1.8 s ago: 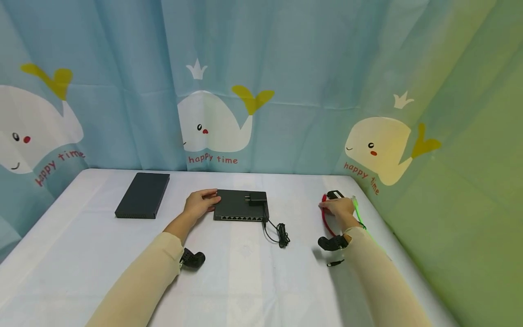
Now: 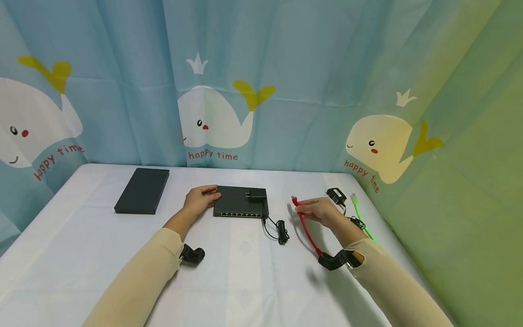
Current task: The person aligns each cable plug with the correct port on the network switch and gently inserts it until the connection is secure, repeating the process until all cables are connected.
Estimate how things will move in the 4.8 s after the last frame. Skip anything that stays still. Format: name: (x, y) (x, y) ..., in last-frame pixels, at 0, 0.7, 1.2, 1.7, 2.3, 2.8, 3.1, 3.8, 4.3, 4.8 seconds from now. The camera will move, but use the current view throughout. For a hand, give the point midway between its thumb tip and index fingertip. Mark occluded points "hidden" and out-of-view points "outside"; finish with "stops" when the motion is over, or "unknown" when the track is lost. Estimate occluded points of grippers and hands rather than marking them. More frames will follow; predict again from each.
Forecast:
red ethernet cable: (306, 229) (295, 237) (288, 244) (274, 249) (259, 251) (246, 255) (242, 256) (237, 257) (233, 256) (231, 255)
right hand: (307, 207) (294, 214) (285, 220) (272, 223) (256, 224) (245, 228) (241, 229) (237, 228) stops

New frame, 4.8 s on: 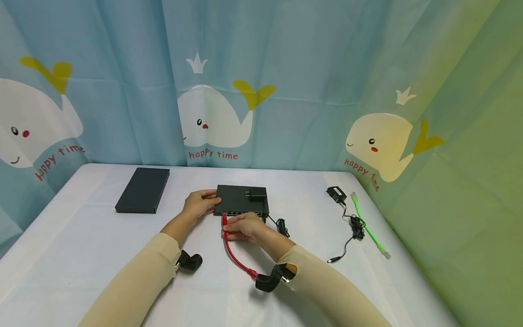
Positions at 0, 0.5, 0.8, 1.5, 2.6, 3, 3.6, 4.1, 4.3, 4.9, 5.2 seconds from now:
red ethernet cable: (231, 254) (229, 254) (229, 254) (229, 252) (229, 254) (229, 254) (229, 254) (229, 254) (229, 254) (223, 251) (215, 249)
black network switch with power adapter: (241, 200) (241, 200) (241, 200) (241, 200) (241, 200) (241, 200) (241, 200) (240, 201) (241, 201) (235, 199) (229, 198)
left hand: (229, 195) (228, 194) (229, 195) (229, 196) (228, 194) (229, 195) (228, 195) (229, 195) (229, 195) (224, 193) (216, 191)
right hand: (234, 226) (233, 225) (233, 225) (233, 223) (242, 210) (281, 183) (278, 203) (276, 204) (276, 204) (271, 203) (264, 202)

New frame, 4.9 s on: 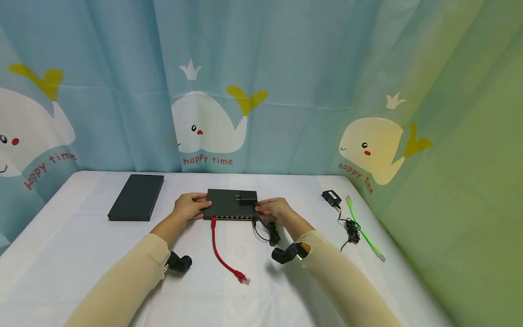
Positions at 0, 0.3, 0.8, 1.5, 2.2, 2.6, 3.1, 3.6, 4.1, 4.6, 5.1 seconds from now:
red ethernet cable: (218, 257) (210, 255) (201, 254) (192, 252) stops
black network switch with power adapter: (230, 204) (224, 203) (216, 201) (208, 201) stops
plain dark gray network switch: (136, 197) (136, 197) (136, 197) (136, 197) (136, 197) (138, 198) (135, 205) (132, 216) (128, 231) (125, 244) (123, 258)
left hand: (219, 198) (211, 197) (203, 195) (190, 190) (133, 188) (132, 189) (129, 196) (127, 206) (123, 219) (120, 232) (116, 247)
right hand: (267, 207) (259, 206) (251, 205) (243, 204) stops

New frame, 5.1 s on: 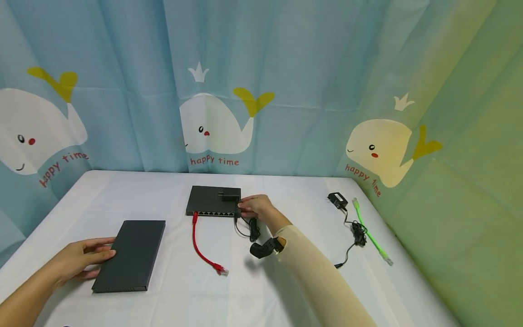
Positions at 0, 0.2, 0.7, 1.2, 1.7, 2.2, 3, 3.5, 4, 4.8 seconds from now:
red ethernet cable: (198, 251) (198, 251) (195, 250) (184, 248) (176, 245) (172, 243) stops
black network switch with power adapter: (214, 201) (214, 201) (211, 200) (201, 198) (195, 196) (191, 195) stops
right hand: (249, 204) (248, 204) (246, 203) (237, 201) (231, 199) (227, 198) (230, 192) (186, 242) (163, 265) (159, 266)

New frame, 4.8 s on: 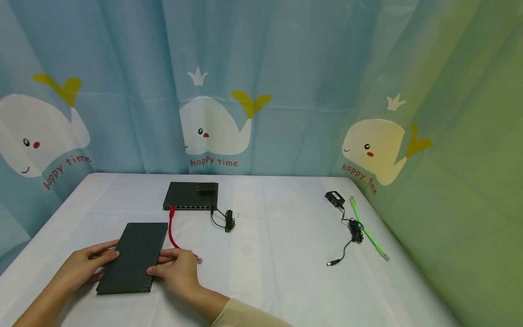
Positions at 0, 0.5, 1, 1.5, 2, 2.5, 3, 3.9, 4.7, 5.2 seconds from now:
plain dark gray network switch: (133, 257) (134, 258) (136, 259) (141, 256) (157, 246) (181, 239) (203, 235) (239, 227) (261, 221) (265, 223)
left hand: (129, 244) (129, 245) (131, 246) (134, 242) (150, 235) (174, 231) (195, 228) (231, 221) (253, 215) (259, 216)
right hand: (161, 263) (161, 262) (165, 262) (171, 256) (187, 247) (211, 240) (232, 236) (267, 230) (287, 224) (292, 224)

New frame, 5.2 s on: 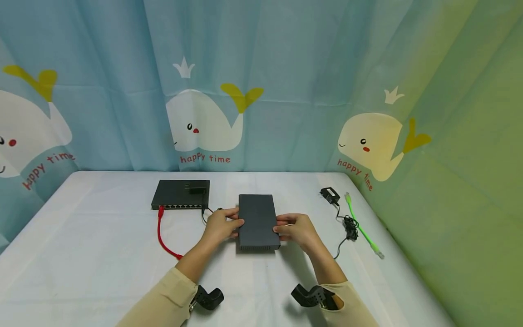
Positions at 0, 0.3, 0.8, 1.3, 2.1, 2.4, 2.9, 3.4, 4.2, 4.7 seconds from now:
left hand: (251, 215) (255, 215) (256, 218) (256, 217) (256, 210) (256, 209) (254, 209) (254, 209) (258, 187) (260, 192)

